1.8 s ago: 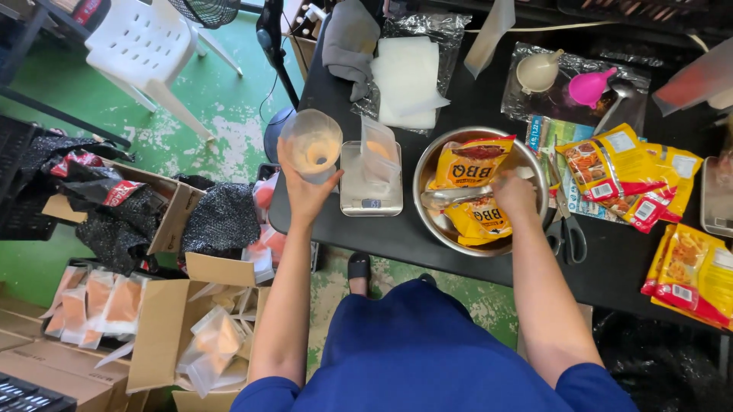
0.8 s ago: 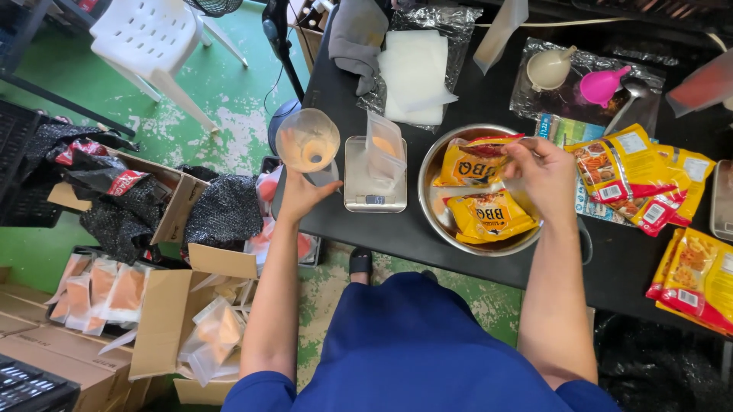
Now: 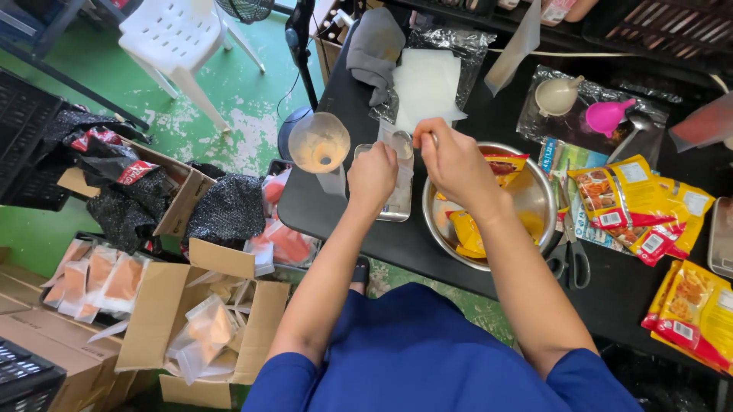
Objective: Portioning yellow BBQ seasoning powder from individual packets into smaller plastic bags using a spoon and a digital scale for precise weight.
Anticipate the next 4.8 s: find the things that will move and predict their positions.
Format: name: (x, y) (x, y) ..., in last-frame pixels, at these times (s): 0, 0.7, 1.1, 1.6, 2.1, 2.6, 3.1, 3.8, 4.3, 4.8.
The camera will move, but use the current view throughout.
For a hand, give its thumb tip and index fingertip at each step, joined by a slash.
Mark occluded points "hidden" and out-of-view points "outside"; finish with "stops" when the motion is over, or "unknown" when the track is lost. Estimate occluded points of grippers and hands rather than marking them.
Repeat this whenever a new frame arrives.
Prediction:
metal spoon: (412, 142) (426, 144) (442, 156) (468, 149) (355, 148) (369, 142) (446, 145) (419, 154) (459, 164) (439, 135)
small clear zip bag with powder: (395, 147) (411, 158) (414, 156) (393, 152) (393, 133) (391, 161) (399, 155) (410, 169) (408, 163) (392, 163)
left hand: (388, 148)/(384, 164) (404, 147)/(398, 156) (405, 146)/(398, 157) (376, 137)/(377, 153) (368, 159)/(371, 162) (371, 157)/(374, 160) (389, 137)/(388, 139) (406, 154)/(405, 157) (398, 145)/(399, 148) (371, 147)/(369, 146)
right hand: (424, 135)/(418, 137) (441, 138)/(438, 138) (476, 145)/(467, 145) (530, 150)/(519, 144) (390, 162)/(375, 161) (424, 152)/(410, 149) (487, 131)/(483, 126) (431, 143)/(435, 148) (507, 159)/(498, 157) (511, 131)/(498, 124)

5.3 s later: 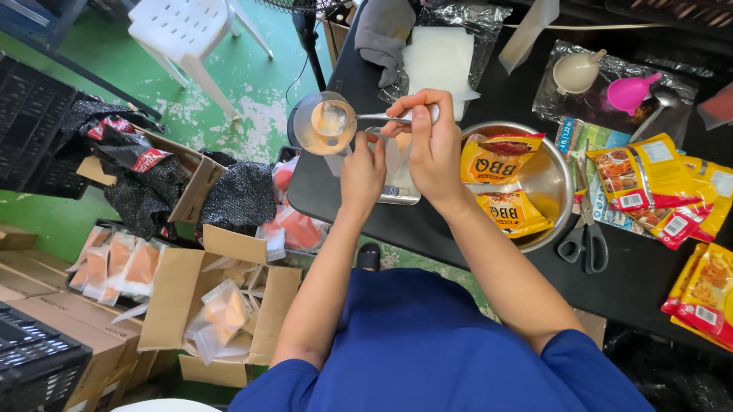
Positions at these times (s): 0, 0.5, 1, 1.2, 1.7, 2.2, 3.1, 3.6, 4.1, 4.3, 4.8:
metal spoon: (372, 116) (341, 139) (547, 161) (511, 194) stops
small clear zip bag with powder: (400, 149) (400, 149) (400, 149) (400, 149) (400, 149) (400, 149) (402, 153) (387, 145) (402, 152) (406, 159) (400, 180)
small clear zip bag: (334, 164) (334, 164) (334, 164) (334, 164) (321, 183) (336, 149) (356, 154) (337, 145) (343, 140) (334, 145) (334, 145)
left hand: (379, 142)/(376, 145) (379, 152)/(375, 153) (379, 154)/(382, 161) (381, 157)/(383, 156) (327, 220)/(264, 175) (338, 186)/(304, 100) (327, 143)/(327, 136) (314, 154)/(302, 137) (320, 146)/(312, 130) (365, 149)/(365, 132) (388, 156)/(395, 158)
right hand: (422, 107)/(410, 102) (363, 157)/(345, 160) (628, 153)/(609, 154) (559, 191)/(550, 188) (329, 225)/(360, 130) (332, 168)/(346, 124) (391, 119)/(414, 129) (382, 133)/(389, 123) (392, 122)/(396, 120) (401, 132)/(403, 135) (376, 137)/(380, 141)

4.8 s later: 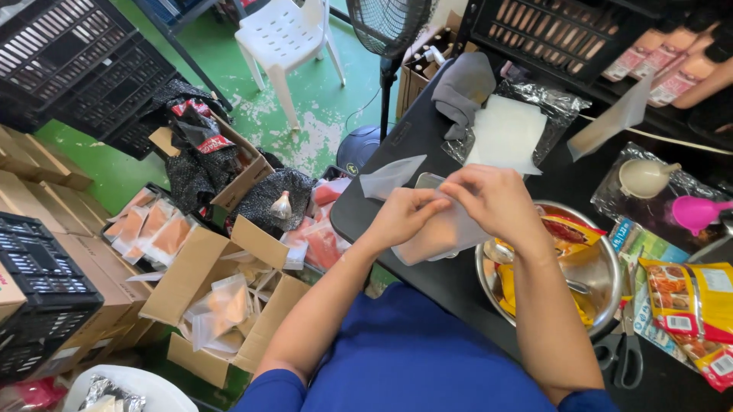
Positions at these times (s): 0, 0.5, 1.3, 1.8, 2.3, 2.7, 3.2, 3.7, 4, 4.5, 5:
clear plastic bottle-top funnel: (282, 206) (282, 206) (282, 206) (282, 206) (282, 206) (282, 206) (285, 204) (281, 208) (280, 200) (272, 195) (371, 177)
small clear zip bag with powder: (441, 229) (441, 228) (305, 238) (234, 295) (222, 299) stops
left hand: (445, 205)/(451, 209) (444, 199)/(454, 205) (260, 231)/(273, 235) (188, 300)/(190, 299) (228, 269)/(232, 267) (281, 233)/(284, 229) (287, 225)/(270, 209) (283, 221)/(276, 207) (286, 220)/(280, 201) (275, 215)/(274, 195) (369, 207)/(384, 180)
right hand: (444, 185)/(445, 190) (481, 212)/(481, 217) (374, 224)/(373, 226) (226, 239)/(221, 239) (232, 251)/(229, 252) (277, 233)/(271, 230) (285, 217)/(286, 194) (282, 216)/(279, 201) (287, 212)/(284, 199) (289, 211)/(286, 186) (403, 202)/(413, 152)

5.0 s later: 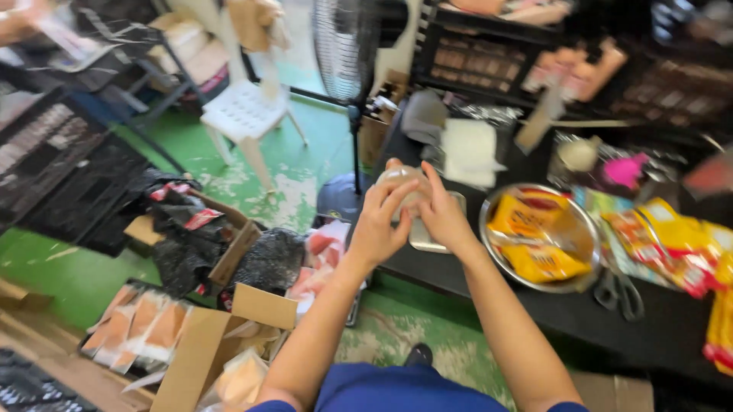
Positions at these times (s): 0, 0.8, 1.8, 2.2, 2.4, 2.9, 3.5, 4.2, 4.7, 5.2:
clear plastic bottle-top funnel: (401, 187) (504, 196) (436, 130) (519, 165) (542, 222) (546, 233) (497, 178) (486, 177) stops
small clear zip bag: (399, 200) (395, 195) (416, 197) (429, 203) (435, 205) (476, 211) (471, 207) (461, 215) stops
yellow BBQ seasoning packet: (527, 214) (527, 214) (527, 214) (527, 214) (527, 214) (527, 214) (527, 214) (533, 218) (611, 197) (571, 138)
left hand: (408, 209)/(421, 180) (401, 175)/(397, 176) (414, 211)/(418, 151) (435, 199)/(449, 163) (446, 203)/(457, 171) (480, 228)/(489, 183) (495, 215)/(469, 161) (469, 216)/(430, 178) (598, 185)/(594, 185) (536, 128)/(542, 123)
right hand: (425, 205)/(422, 164) (521, 214)/(523, 184) (438, 155)/(442, 140) (527, 184)/(533, 168) (560, 238)/(568, 228) (564, 250)/(560, 237) (575, 206)/(563, 207) (549, 212)/(550, 207) (652, 184)/(719, 173) (580, 164)/(565, 161)

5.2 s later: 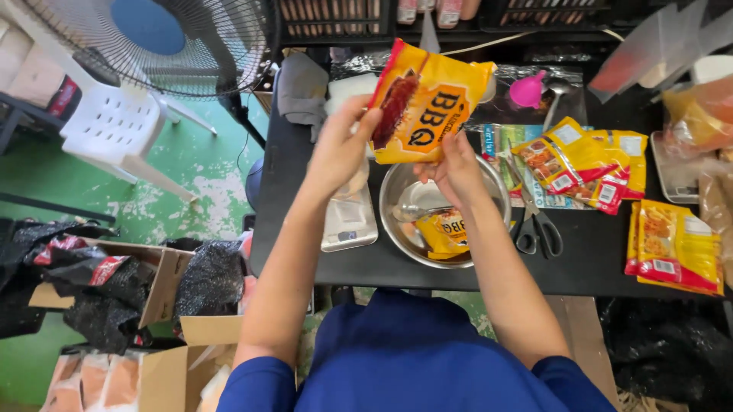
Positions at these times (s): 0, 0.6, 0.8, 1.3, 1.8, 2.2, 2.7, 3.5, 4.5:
yellow BBQ seasoning packet: (426, 105) (365, 120) (359, 123) (349, 134) (340, 138) (335, 142) (333, 145) (329, 140) (335, 136)
left hand: (377, 109)/(385, 98) (324, 144)/(327, 136) (319, 149)/(322, 141) (312, 162)/(317, 159) (310, 169)/(310, 168) (313, 171)/(313, 169) (310, 170)/(311, 167) stops
right hand: (450, 130)/(435, 126) (395, 130)/(398, 112) (385, 136)/(392, 119) (373, 140)/(383, 121) (362, 144)/(371, 121) (354, 157)/(357, 116) (353, 137)/(358, 126) (350, 155)/(359, 120) (396, 155)/(388, 129)

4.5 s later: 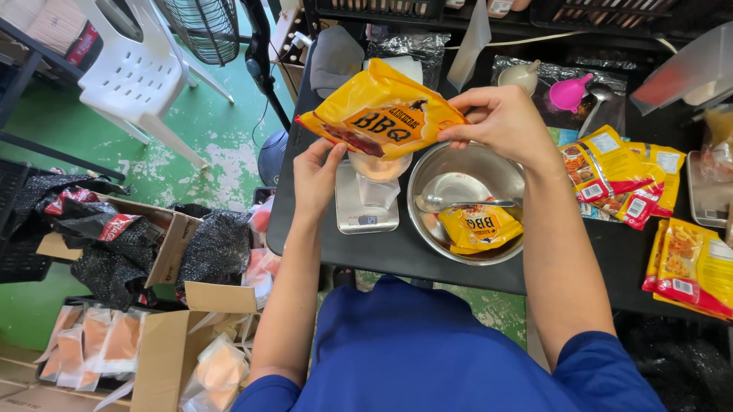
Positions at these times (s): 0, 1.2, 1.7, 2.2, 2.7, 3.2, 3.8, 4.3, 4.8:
yellow BBQ seasoning packet: (380, 114) (377, 121) (389, 116) (397, 134) (400, 134) (387, 121) (389, 127) (389, 132) (394, 130)
left hand: (344, 144)/(350, 143) (339, 146)/(343, 151) (353, 150)/(354, 151) (357, 154)/(355, 154) (355, 155)/(353, 152) (348, 151)/(346, 155) (345, 149)/(344, 151) (347, 151)/(346, 152) (352, 151)/(350, 149)
right hand: (443, 142)/(439, 113) (468, 117)/(465, 117) (445, 123)/(437, 110) (438, 145)/(438, 100) (420, 111)/(418, 89) (451, 143)/(455, 109) (440, 149)/(440, 123) stops

